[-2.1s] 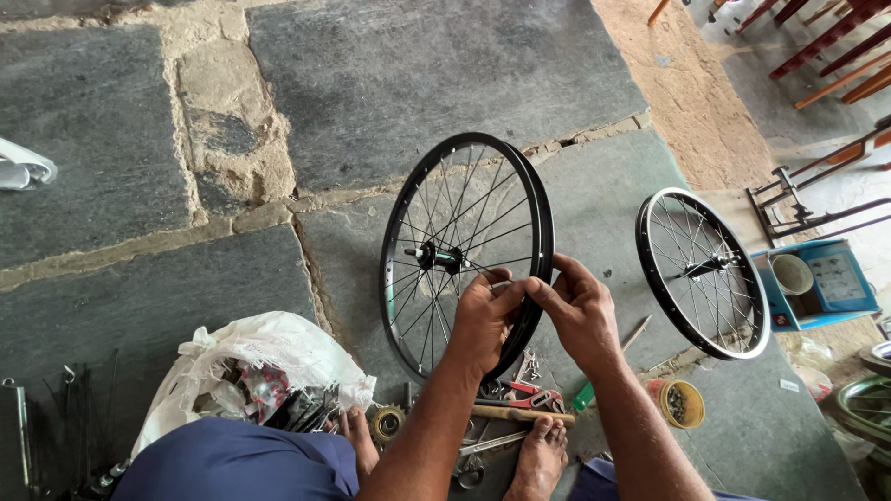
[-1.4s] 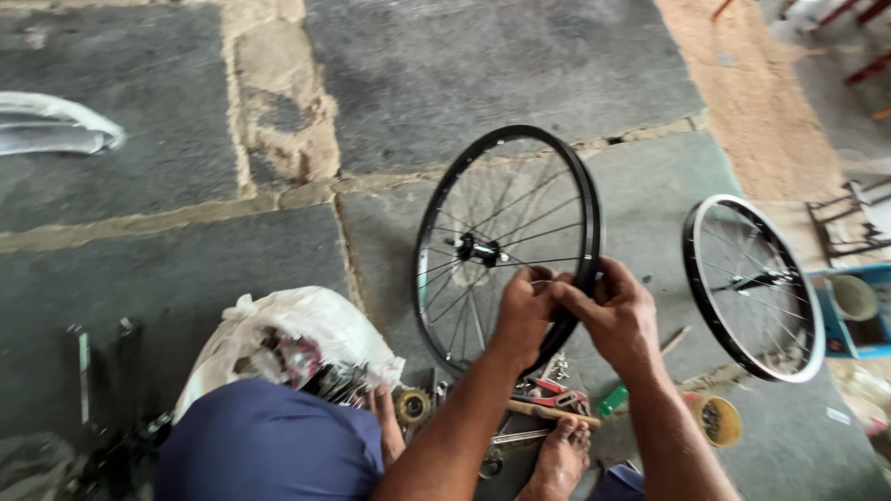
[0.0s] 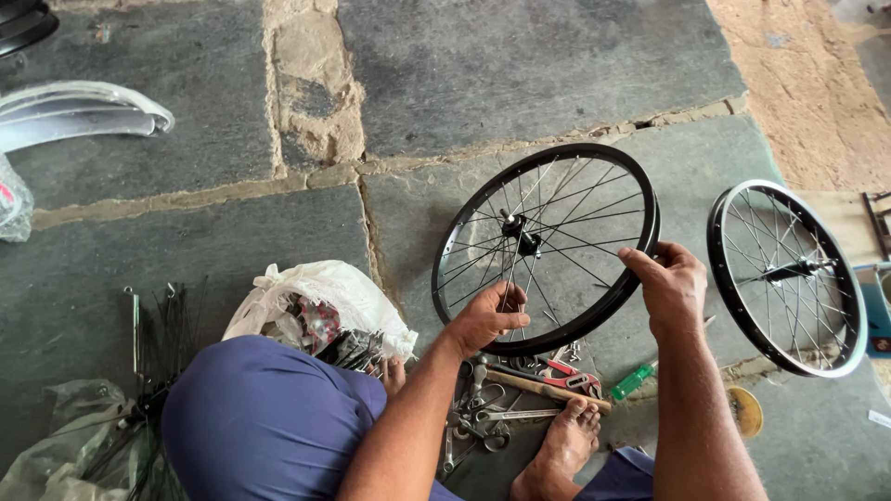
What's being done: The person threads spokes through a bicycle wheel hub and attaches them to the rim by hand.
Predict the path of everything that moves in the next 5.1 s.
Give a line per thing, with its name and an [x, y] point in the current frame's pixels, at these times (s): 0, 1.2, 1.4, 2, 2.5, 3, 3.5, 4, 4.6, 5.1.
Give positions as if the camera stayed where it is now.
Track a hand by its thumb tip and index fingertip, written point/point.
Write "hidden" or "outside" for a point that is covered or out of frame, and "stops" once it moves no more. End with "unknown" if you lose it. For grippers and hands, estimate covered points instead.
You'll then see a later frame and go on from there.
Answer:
black-rimmed spoked bicycle wheel: [543, 248] [524, 235] [525, 234] [523, 234] [521, 226] [511, 216] [491, 211] stops
left hand: [528, 320]/[523, 304] [500, 271]/[505, 278] [503, 272]/[506, 279] [509, 284]/[494, 285] [552, 294]/[543, 301] [547, 268]/[549, 265] [525, 240]/[526, 234] stops
right hand: [625, 252]/[637, 251] [596, 266]/[607, 267] [597, 268]/[609, 268] [595, 268]/[607, 268] [588, 269]/[602, 261] [604, 240]/[592, 226] [598, 262]/[591, 251] [588, 256]/[583, 253] [551, 260]/[552, 245] [542, 260]/[543, 250]

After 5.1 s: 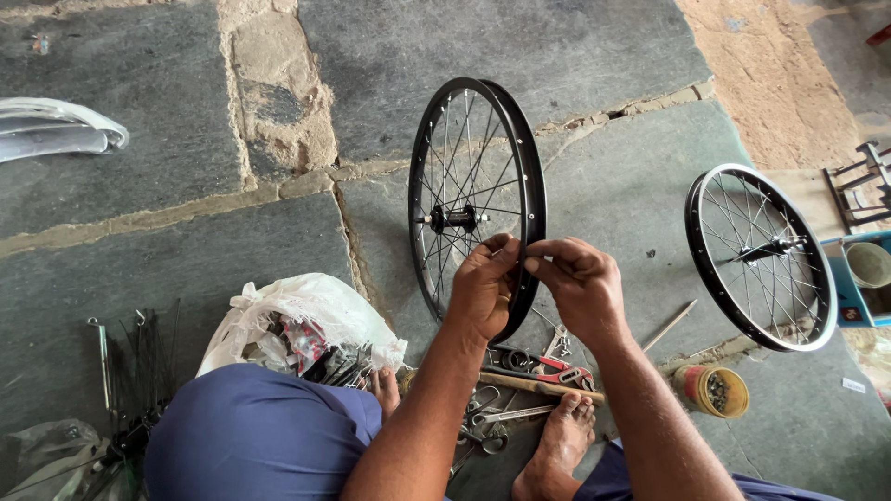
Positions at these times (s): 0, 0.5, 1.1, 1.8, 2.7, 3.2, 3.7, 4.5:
black-rimmed spoked bicycle wheel: [473, 214] [474, 215] [476, 217] [477, 215] [476, 216] [479, 215] [477, 213] [490, 234]
left hand: [510, 243]/[510, 238] [511, 244]/[511, 240] [513, 244]/[513, 240] [515, 246]/[510, 233] [515, 244]/[506, 232] [517, 249]/[508, 232] [517, 247]/[506, 234] [537, 246]/[534, 254]
right hand: [527, 263]/[528, 253] [534, 264]/[533, 251] [536, 257]/[534, 249] [536, 256]/[537, 245] [533, 263]/[537, 240] [541, 256]/[540, 243] [538, 257]/[539, 243] [558, 249]/[562, 228]

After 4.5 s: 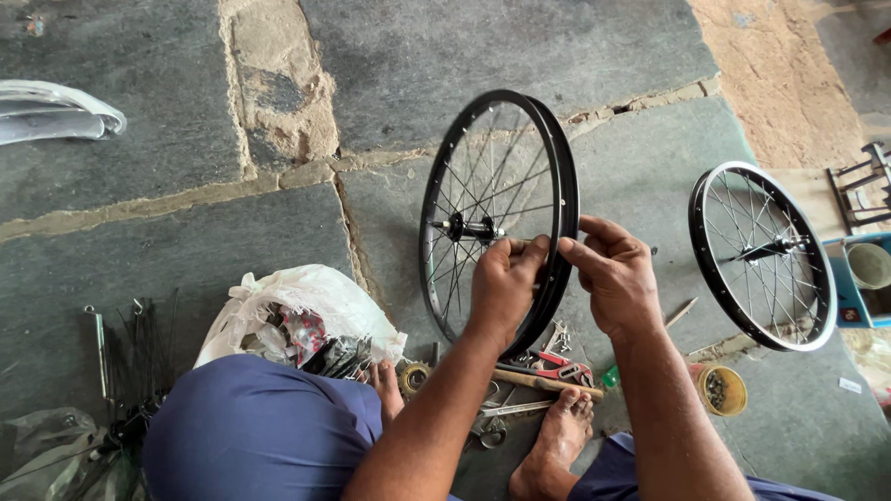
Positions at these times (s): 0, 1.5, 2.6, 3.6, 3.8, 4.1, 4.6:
left hand: [543, 240]/[539, 248] [540, 247]/[547, 248] [542, 250]/[546, 253] [534, 266]/[524, 259] [524, 253]/[522, 252] [547, 245]/[542, 250] [551, 266]/[554, 268]
right hand: [565, 244]/[570, 222] [558, 257]/[560, 232] [558, 259]/[562, 236] [598, 225]/[601, 207] [596, 227]/[599, 210] [589, 230]/[594, 210] [576, 220]/[584, 203]

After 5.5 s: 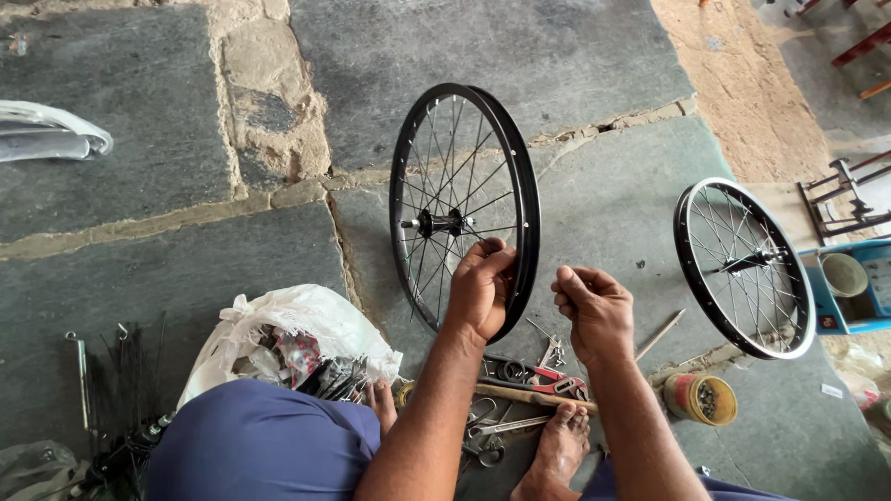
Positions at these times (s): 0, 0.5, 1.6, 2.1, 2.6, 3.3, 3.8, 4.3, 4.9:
black-rimmed spoked bicycle wheel: [461, 218] [462, 221] [472, 232] [481, 229] [475, 231] [482, 230] [488, 230] [478, 225] [488, 241]
left hand: [509, 250]/[501, 245] [507, 253]/[499, 246] [515, 254]/[511, 243] [521, 257]/[517, 242] [516, 254]/[512, 243] [526, 251]/[522, 242] [526, 256]/[523, 246] [528, 258]/[521, 250] [543, 249]/[535, 249]
right hand: [564, 273]/[563, 272] [528, 274]/[531, 261] [532, 271]/[538, 265] [545, 262]/[547, 260] [559, 271]/[567, 273] [467, 441]/[471, 424] [452, 443]/[450, 427] [462, 419]/[464, 409] [596, 213]/[589, 204]

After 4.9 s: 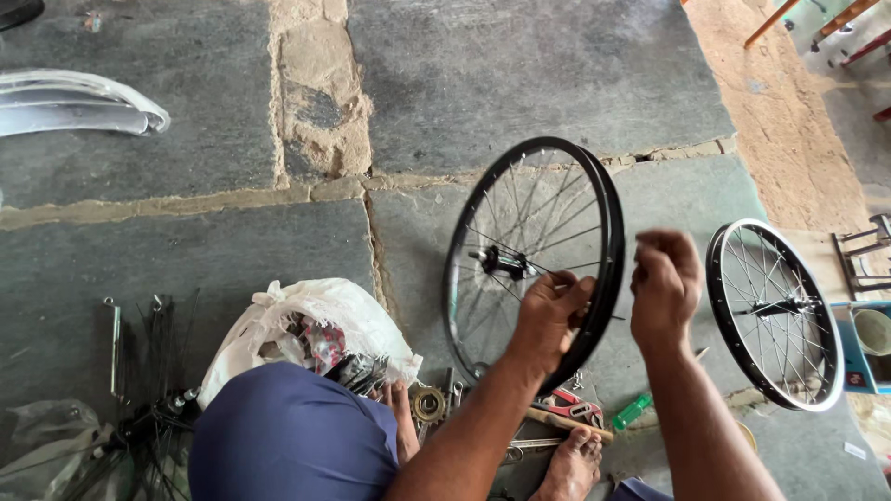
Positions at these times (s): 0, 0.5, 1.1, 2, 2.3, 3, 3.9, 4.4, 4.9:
black-rimmed spoked bicycle wheel: [532, 267] [520, 256] [523, 257] [527, 257] [529, 256] [526, 244] stops
left hand: [588, 282]/[578, 280] [487, 280]/[470, 270] [498, 289]/[490, 293] [542, 278]/[523, 313] [533, 289]/[504, 282] [564, 281]/[564, 288] [561, 269]/[562, 280] stops
right hand: [646, 253]/[640, 243] [598, 194]/[591, 189] [613, 203]/[603, 198] [626, 204]/[616, 197] [632, 199]/[624, 194] [630, 249]/[631, 235] [581, 293]/[582, 285] stops

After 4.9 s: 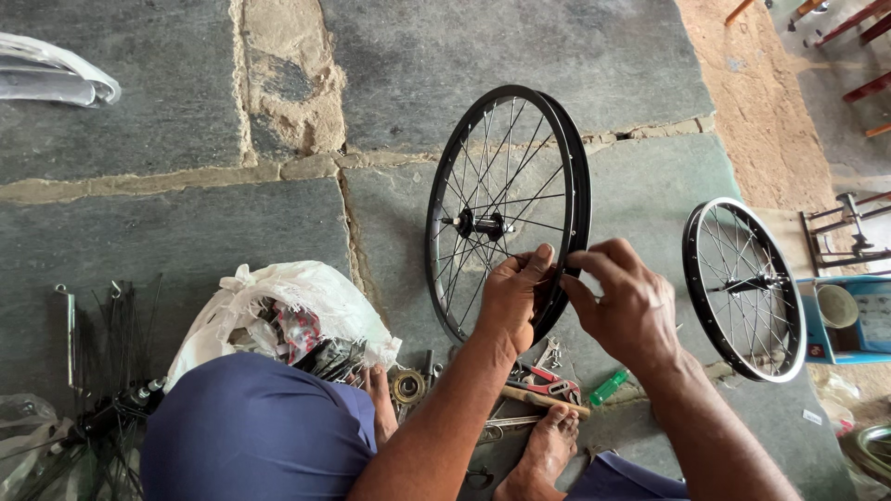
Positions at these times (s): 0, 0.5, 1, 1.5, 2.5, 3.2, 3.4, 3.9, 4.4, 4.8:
black-rimmed spoked bicycle wheel: [505, 221] [508, 224] [503, 220] [504, 222] [509, 210] [506, 226] [504, 227] [506, 222] [509, 234] [517, 238]
left hand: [547, 250]/[549, 259] [554, 258]/[548, 253] [547, 251]/[538, 247] [545, 253]/[533, 241] [547, 267]/[545, 266] [545, 258]/[548, 258] [545, 261]/[547, 260] [545, 259]/[547, 258] [540, 267]/[545, 254] [546, 257]/[550, 259]
right hand: [563, 279]/[572, 265] [570, 275]/[574, 265] [587, 300]/[582, 296] [576, 298]/[569, 291] [587, 193]/[582, 182] [566, 281]/[570, 268] [562, 283]/[565, 272] [567, 278]/[571, 270] [561, 278]/[570, 275] [572, 282]/[575, 276]

